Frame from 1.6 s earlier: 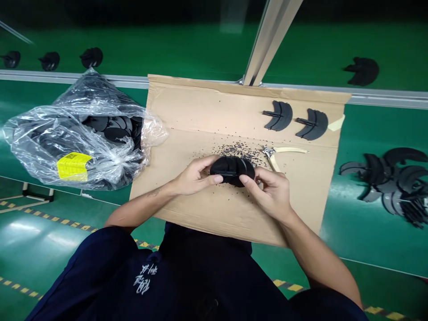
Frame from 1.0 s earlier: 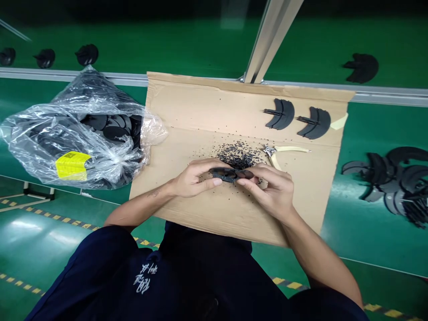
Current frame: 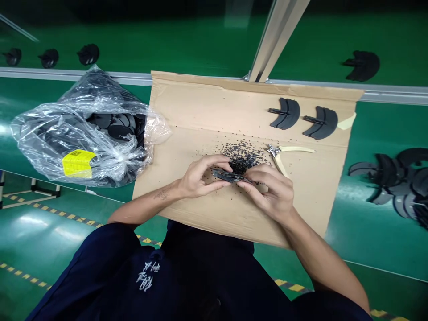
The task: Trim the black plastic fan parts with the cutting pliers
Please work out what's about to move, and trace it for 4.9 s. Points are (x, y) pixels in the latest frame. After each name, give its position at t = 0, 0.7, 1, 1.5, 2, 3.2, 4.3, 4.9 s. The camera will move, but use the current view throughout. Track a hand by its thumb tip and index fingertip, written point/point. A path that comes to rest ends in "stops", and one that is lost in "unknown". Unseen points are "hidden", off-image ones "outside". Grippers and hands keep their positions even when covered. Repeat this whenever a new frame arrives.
left hand: (230, 185)/(229, 161) (223, 176)/(240, 165) (219, 167)/(224, 151) (222, 166)/(230, 152) (222, 170)/(231, 149) (220, 164)/(233, 149) (227, 177)/(233, 169) (227, 168)/(233, 155)
right hand: (237, 181)/(242, 181) (240, 179)/(239, 177) (238, 179)/(238, 178) (244, 179)/(239, 187) (243, 185)/(242, 196) (241, 182)/(236, 191) (246, 174)/(242, 168) (255, 178)/(242, 178)

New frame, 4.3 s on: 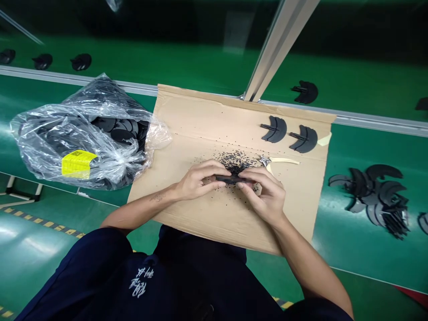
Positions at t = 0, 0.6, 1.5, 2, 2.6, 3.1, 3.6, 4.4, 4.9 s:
black plastic fan part: (231, 179) (232, 180) (185, 73) (185, 72) (169, 72) stops
black plastic fan part: (306, 92) (306, 92) (306, 92) (306, 92) (306, 92) (325, 91) (258, 172) (246, 175) (254, 170)
left hand: (223, 183)/(229, 175) (224, 174)/(229, 163) (176, 68)/(187, 67) (182, 72)/(188, 72) (262, 120)/(255, 125) (315, 87)/(313, 90) (255, 163)/(261, 161) (225, 169)/(231, 164) (121, 138)/(126, 132)
right hand: (240, 180)/(237, 174) (248, 184)/(237, 183) (263, 172)/(254, 170) (265, 174)/(254, 173) (267, 176)/(254, 174) (277, 173)/(266, 166) (263, 175)/(268, 161) (246, 178)/(244, 167) (248, 170)/(247, 166)

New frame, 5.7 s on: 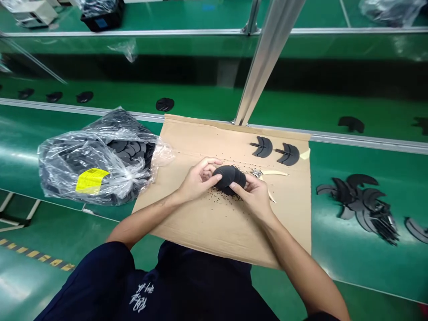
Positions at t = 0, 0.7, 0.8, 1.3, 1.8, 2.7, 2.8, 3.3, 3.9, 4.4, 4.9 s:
black plastic fan part: (235, 182) (234, 183) (235, 182) (232, 184) (228, 186) (225, 193) (224, 192) (222, 195) (214, 181) (213, 186) (214, 203)
black plastic disc: (223, 176) (218, 181) (214, 174) (216, 180) (219, 184) hidden hidden hidden hidden hidden hidden
left hand: (223, 174)/(219, 165) (219, 181)/(223, 169) (217, 177)/(216, 163) (220, 179)/(217, 172) (223, 183)/(213, 179) (225, 197)/(233, 185) (225, 195)/(231, 186) (227, 197)/(229, 191) (222, 186)/(227, 178) (223, 189)/(224, 182) (222, 199)/(223, 198)
right hand: (228, 182)/(228, 175) (228, 182)/(232, 184) (228, 182)/(232, 183) (226, 187)/(230, 184) (224, 188)/(229, 187) (225, 194)/(226, 197) (225, 193)/(225, 196) (224, 195)/(226, 200) (248, 188)/(250, 170) (237, 189)/(235, 180) (226, 200)/(222, 199)

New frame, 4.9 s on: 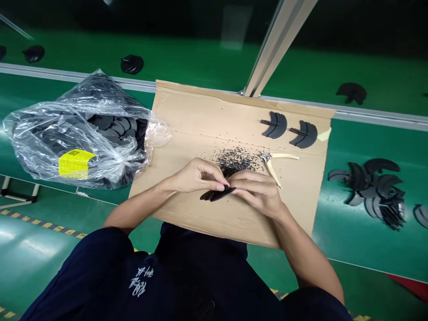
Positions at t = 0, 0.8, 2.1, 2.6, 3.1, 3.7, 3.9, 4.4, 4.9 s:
black plastic fan part: (218, 192) (218, 166) (219, 167) (220, 169) (222, 164) (230, 174) (231, 172) (229, 174) (229, 179)
cream-handled cutting pliers: (272, 162) (273, 164) (251, 174) (250, 175) (258, 168) (255, 188) (260, 174) (252, 177) (275, 170)
left hand: (228, 188)/(228, 185) (227, 169)/(232, 161) (224, 175)/(229, 165) (225, 177)/(231, 168) (226, 167)/(230, 159) (223, 171)/(235, 169) (223, 171)/(233, 166) (225, 177)/(234, 169) (227, 180)/(234, 170)
right hand: (231, 189)/(227, 187) (269, 173)/(275, 151) (244, 179)/(240, 162) (243, 180)/(239, 166) (244, 173)/(247, 159) (244, 182)/(240, 170) (255, 171)/(250, 157) (248, 171)/(243, 162) (262, 166)/(256, 159)

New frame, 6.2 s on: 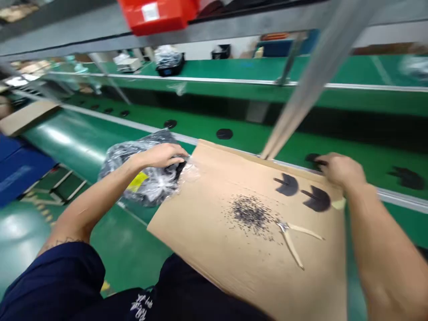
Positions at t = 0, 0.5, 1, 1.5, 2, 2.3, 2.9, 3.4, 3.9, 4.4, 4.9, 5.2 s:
black plastic fan part: (327, 162) (330, 157) (272, 199) (256, 211) (255, 214) (251, 213) (246, 211) (245, 213) (242, 214) (241, 216) (236, 217) (236, 221)
black plastic disc: hidden hidden hidden (177, 167) (196, 178) (197, 179) (234, 201) (236, 210) (233, 212) (233, 214) hidden hidden
left hand: (183, 160)/(187, 158) (171, 171)/(178, 159) (171, 176)/(174, 160) (172, 165)/(179, 163) (196, 185)/(202, 172) (195, 180)/(203, 177) (238, 199)/(230, 195) (237, 208)/(236, 201) (236, 209)/(238, 203) (237, 213)/(242, 207) (239, 222)/(242, 213) (237, 226)/(244, 216)

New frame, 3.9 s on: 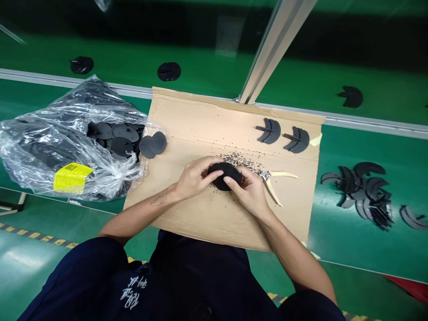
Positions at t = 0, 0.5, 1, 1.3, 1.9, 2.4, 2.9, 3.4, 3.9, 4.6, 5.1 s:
black plastic fan part: (229, 176) (228, 179) (223, 184) (223, 189) (224, 192) (222, 186) (210, 177) (212, 176) (213, 174) (214, 176) (217, 172)
cream-handled cutting pliers: (273, 181) (273, 181) (273, 181) (273, 181) (273, 181) (273, 181) (271, 179) (265, 170) (243, 179) (244, 179) (248, 176)
left hand: (222, 171)/(223, 163) (223, 175)/(227, 167) (226, 186)/(229, 175) (224, 192)/(232, 179) (223, 193)/(232, 183) (226, 190)/(232, 178) (220, 181)/(223, 173) (222, 183)/(226, 171) (220, 180)/(225, 168) (222, 183)/(226, 170) (222, 176)/(223, 166)
right hand: (223, 176)/(228, 177) (222, 177)/(234, 184) (225, 184)/(225, 187) (226, 186)/(224, 191) (224, 190)/(224, 194) (223, 191)/(223, 186) (268, 187)/(276, 165) (262, 175)/(257, 166) (234, 184)/(236, 167) (237, 181)/(238, 171) (235, 179)/(240, 169)

